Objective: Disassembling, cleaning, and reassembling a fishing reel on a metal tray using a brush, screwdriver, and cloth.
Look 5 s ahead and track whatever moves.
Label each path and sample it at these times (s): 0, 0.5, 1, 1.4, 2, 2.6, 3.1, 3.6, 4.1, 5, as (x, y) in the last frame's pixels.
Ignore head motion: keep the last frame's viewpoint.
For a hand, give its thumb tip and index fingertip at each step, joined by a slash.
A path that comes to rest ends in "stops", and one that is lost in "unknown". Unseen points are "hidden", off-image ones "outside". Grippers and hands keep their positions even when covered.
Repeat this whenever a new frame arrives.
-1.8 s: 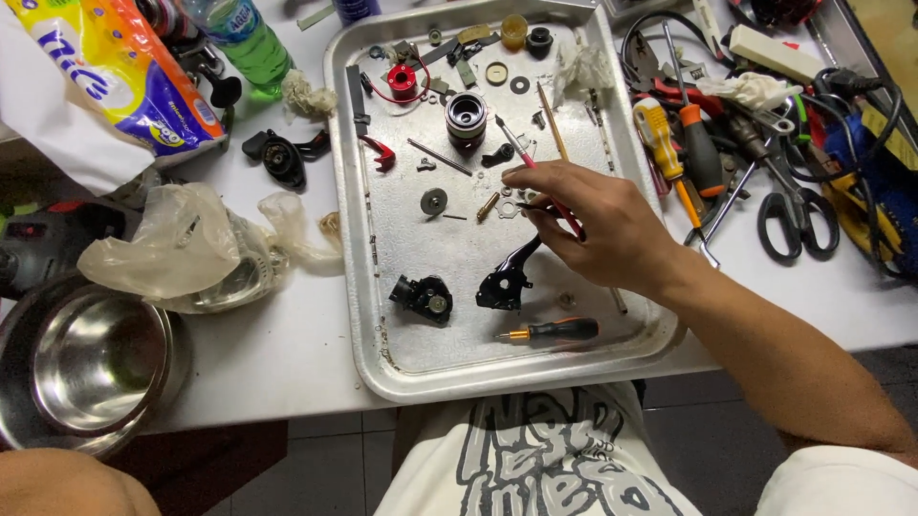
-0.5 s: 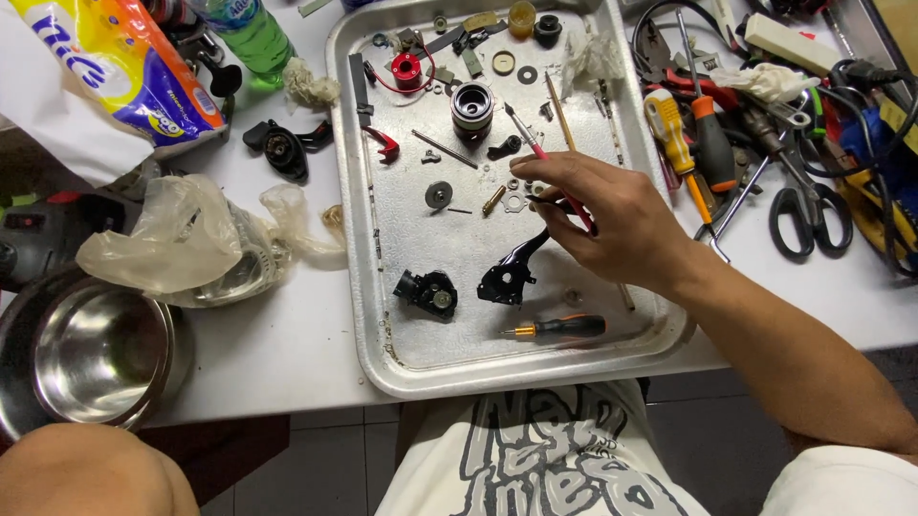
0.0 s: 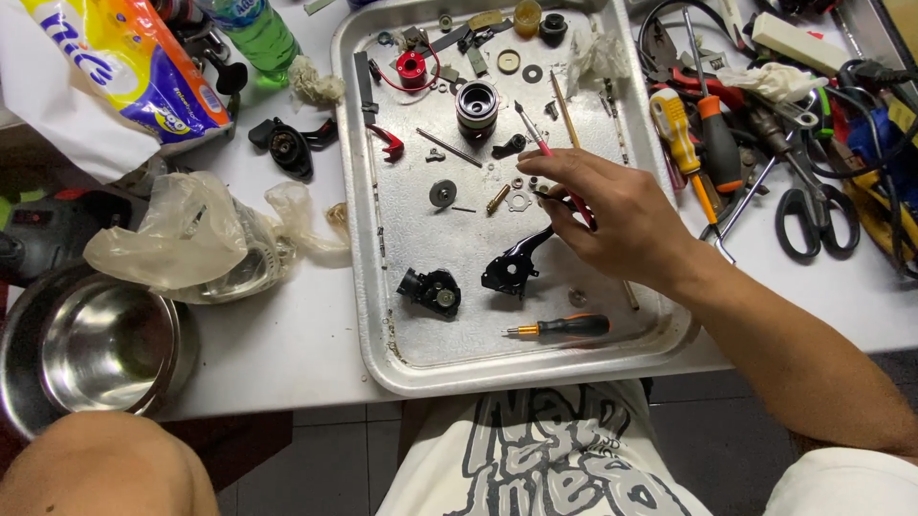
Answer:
red-handled brush: (556, 166) (548, 164) (560, 173) (551, 188) (613, 94) (612, 84) (634, 85) (618, 93) (616, 96) (610, 108)
black reel body with foot: (512, 267) (512, 267) (501, 285) (498, 293) (432, 212) (404, 193) (379, 180) (412, 202) (446, 237) (488, 283)
right hand: (548, 200)/(519, 165) (543, 204)/(518, 167) (532, 213)/(515, 178) (525, 227)/(509, 195) (620, 148)/(585, 87) (607, 131)/(581, 103) (620, 116)/(648, 62) (611, 121)/(617, 79) (619, 113)/(616, 99) (608, 120)/(611, 95)

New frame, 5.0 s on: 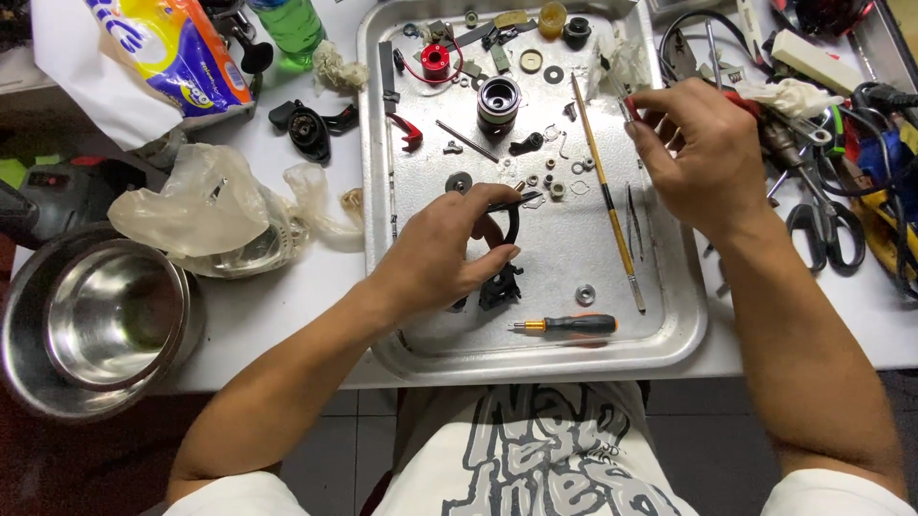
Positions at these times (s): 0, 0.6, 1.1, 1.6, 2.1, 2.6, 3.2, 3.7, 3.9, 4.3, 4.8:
red-handled brush: (633, 110) (592, 160) (583, 190) (583, 184) (609, 168) (591, 213) (568, 203) (579, 230) stops
left hand: (516, 254)/(521, 204) (515, 253)/(516, 205) (507, 257)/(507, 206) (458, 185)/(434, 191) (430, 162)/(409, 170) (432, 164)/(412, 169) (434, 168)/(417, 172) stops
right hand: (630, 121)/(635, 97) (593, 166)/(583, 145) (585, 200)/(576, 182) (592, 202)/(588, 186) (610, 187)/(621, 175) (591, 227)/(605, 224) (564, 214)/(577, 217) (572, 239)/(591, 234) (569, 237)/(594, 234) (568, 234)/(596, 231) (571, 227)/(596, 224)

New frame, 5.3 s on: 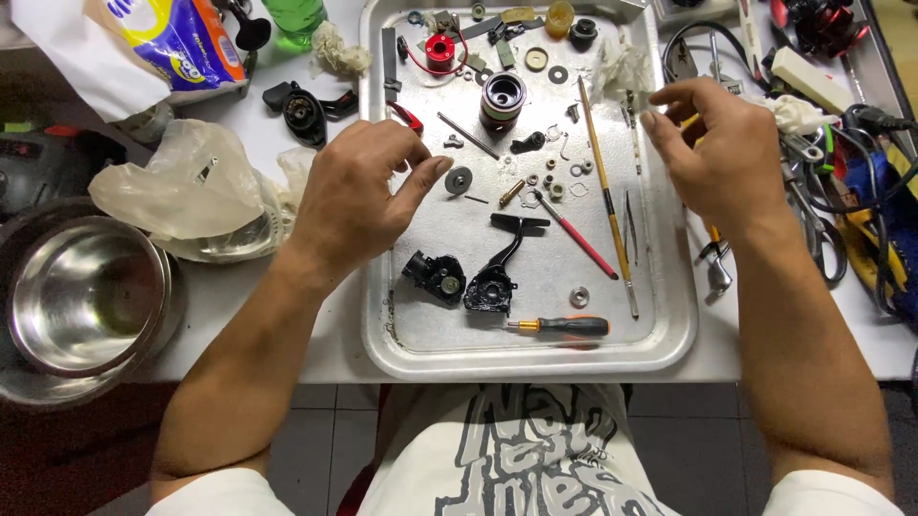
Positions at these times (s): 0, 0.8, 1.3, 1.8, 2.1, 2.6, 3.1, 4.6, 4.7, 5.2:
black reel side cover: (435, 275) (435, 275) (435, 275) (435, 275) (435, 275) (435, 275) (435, 275) (423, 270) (444, 256) (522, 230)
crumpled white tissue: (622, 67) (676, 41) (735, 48) (739, 65) (724, 41) (449, 175) (444, 147) (727, 45) stops
left hand: (446, 167)/(428, 172) (422, 146)/(404, 155) (427, 146)/(412, 153) (427, 145)/(412, 154) (432, 147)/(418, 146) (420, 178)/(435, 161) (385, 159)/(405, 146) (421, 142)/(405, 156) (430, 154)/(423, 164) (509, 255)/(505, 188)
right hand: (642, 120)/(650, 108) (694, 29)/(691, 32) (747, 61)/(765, 54) (749, 74)/(760, 49) (739, 54)/(736, 36) (432, 167)/(422, 142) (448, 153)/(440, 115) (438, 300)/(439, 247) (451, 287)/(436, 221) (527, 251)/(513, 186)

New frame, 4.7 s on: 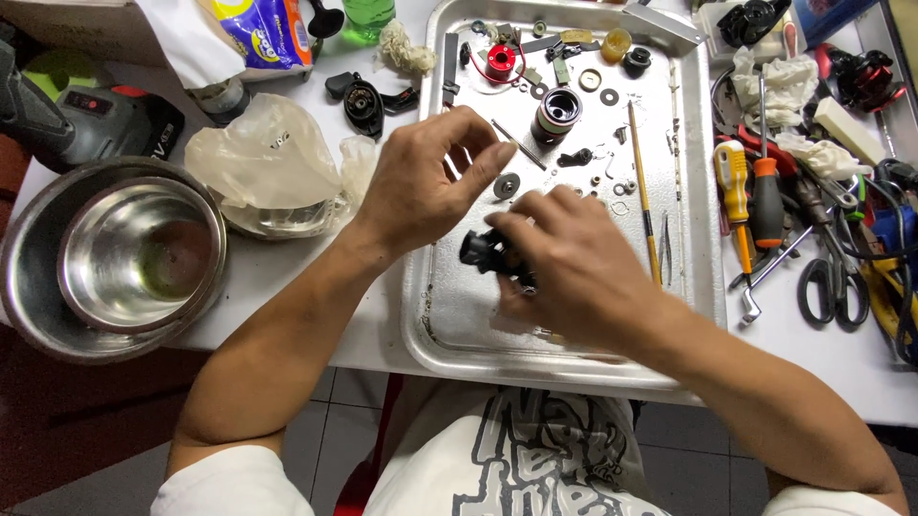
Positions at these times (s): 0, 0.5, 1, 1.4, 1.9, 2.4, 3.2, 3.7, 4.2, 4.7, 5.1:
black reel side cover: (493, 254) (588, 235) (585, 234) (586, 234) (585, 228) (586, 219) (575, 239) (582, 233) (584, 237) (546, 205) (547, 211)
left hand: (513, 151)/(497, 162) (571, 258)/(571, 194) (550, 236)/(549, 212) (550, 243)/(547, 216) (553, 236)/(555, 207) (553, 231)/(554, 202) (545, 226)/(564, 193) (552, 219)/(568, 191) (556, 214)/(570, 193) (526, 167)/(546, 160) (533, 171)/(551, 164)
right hand: (499, 284)/(493, 218) (581, 257)/(581, 192) (580, 278)/(604, 189) (583, 281)/(609, 206) (591, 260)/(601, 224) (595, 251)/(601, 230) (645, 204)/(626, 200) (574, 278)/(591, 191) (566, 283)/(595, 202) (633, 200)/(632, 201) (639, 187)/(644, 186)

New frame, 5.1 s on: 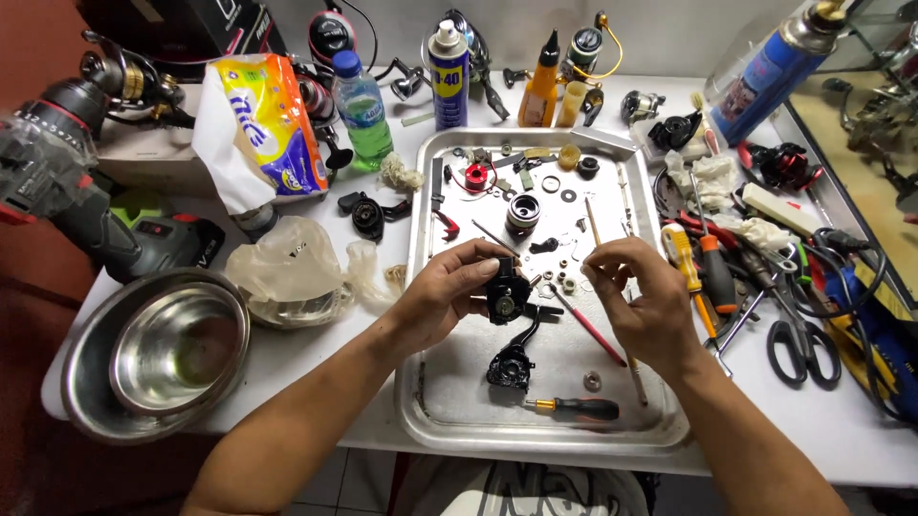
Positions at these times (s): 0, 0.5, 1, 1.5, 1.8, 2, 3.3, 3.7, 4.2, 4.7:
black reel side cover: (506, 292) (502, 292) (471, 260) (465, 315) (457, 328) (456, 328) hidden (459, 331) stops
crumpled white tissue: (706, 181) (706, 181) (706, 181) (706, 181) (706, 181) (706, 181) (706, 181) (706, 181) (706, 181) (745, 146)
thin metal pin: hidden hidden (497, 289) (497, 289) (497, 289) (495, 288) (515, 298) (508, 274) stops
left hand: (495, 262)/(513, 255) (496, 258)/(510, 261) (459, 229)/(479, 230) (467, 301)/(476, 286) (458, 312)/(474, 306) (458, 306)/(470, 304) (509, 299)/(509, 296) (498, 278)/(494, 274) stops
right hand: (586, 269)/(590, 268) (583, 274)/(586, 276) (591, 261)/(596, 285) (545, 287)/(544, 274) (512, 297)/(514, 292) (515, 297)/(516, 292) (526, 298)/(531, 295) (656, 219)/(667, 211) (736, 184)/(758, 173) (777, 138)/(791, 148)

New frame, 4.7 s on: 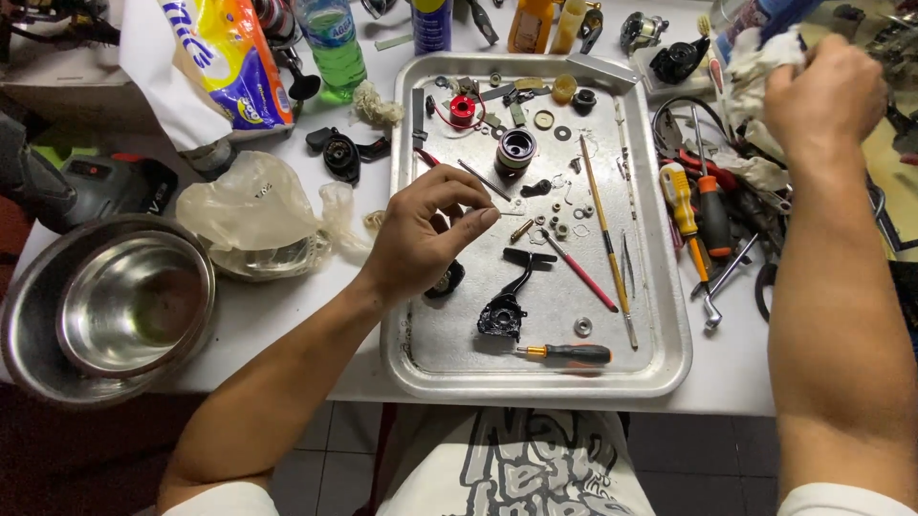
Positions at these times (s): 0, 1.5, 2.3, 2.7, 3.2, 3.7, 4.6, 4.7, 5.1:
crumpled white tissue: (757, 75) (585, 227) (548, 243) (552, 247) (542, 259) (510, 205) (540, 254) (546, 260) (497, 192)
thin metal pin: (509, 215) (548, 232) (547, 233) hidden hidden hidden hidden hidden (576, 256)
left hand: (495, 216)/(492, 214) (530, 236)/(526, 235) (531, 229)/(535, 228) (545, 258)/(540, 207) (531, 247)/(544, 234) (491, 200)/(485, 176) (534, 260)/(551, 233) (531, 261)/(549, 246) (483, 194)/(488, 175)
right hand: (789, 67)/(802, 79) (572, 245)/(587, 247) (561, 242)/(556, 227) (571, 235)/(567, 229) (556, 244)/(546, 253) (630, 204)/(628, 205) (553, 248)/(548, 254) (556, 250)/(549, 257) (589, 254)/(588, 254)

